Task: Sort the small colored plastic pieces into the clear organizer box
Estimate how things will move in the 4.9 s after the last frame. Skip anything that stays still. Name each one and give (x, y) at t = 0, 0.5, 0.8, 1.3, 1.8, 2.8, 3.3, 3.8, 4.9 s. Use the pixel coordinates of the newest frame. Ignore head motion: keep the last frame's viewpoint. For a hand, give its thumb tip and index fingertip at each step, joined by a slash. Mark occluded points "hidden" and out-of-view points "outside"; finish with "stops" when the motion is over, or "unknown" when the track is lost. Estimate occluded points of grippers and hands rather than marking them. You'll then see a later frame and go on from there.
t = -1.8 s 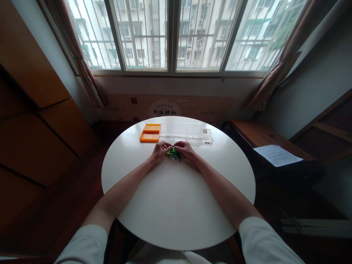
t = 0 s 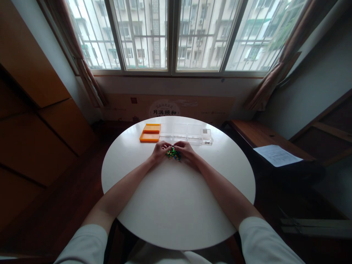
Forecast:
small dark plastic piece: (173, 146) (173, 146) (173, 146) (173, 146) (173, 146) (173, 146) (173, 146) (173, 146) (192, 137)
right hand: (175, 148)/(174, 146) (174, 148)/(174, 146) (174, 148)/(174, 146) (174, 148)/(174, 146) (175, 148)/(174, 146) (175, 148)/(174, 146) (174, 148)/(174, 146) (175, 148)/(174, 146) (192, 136)/(196, 136)

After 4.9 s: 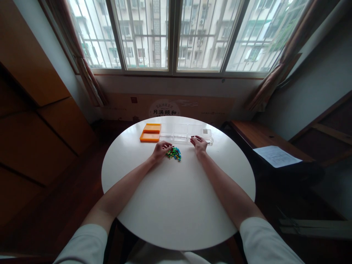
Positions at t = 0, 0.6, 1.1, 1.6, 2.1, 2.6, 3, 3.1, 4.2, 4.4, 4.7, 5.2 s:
right hand: (192, 136)/(196, 136) (178, 147)/(174, 146) (177, 149)/(172, 145) (180, 147)/(176, 146) (177, 145)/(176, 142) (176, 148)/(175, 144) (176, 148)/(175, 146) (176, 148)/(175, 146) (175, 148)/(174, 148) stops

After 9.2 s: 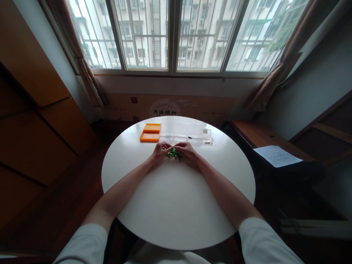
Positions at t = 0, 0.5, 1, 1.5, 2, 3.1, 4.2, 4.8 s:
small dark plastic piece: (174, 146) (174, 146) (174, 146) (176, 145) (193, 139) (190, 138) stops
right hand: (175, 148)/(174, 148) (175, 147)/(174, 148) (175, 148)/(174, 148) (176, 146)/(176, 146) (194, 136)/(197, 138) (181, 147)/(176, 146) stops

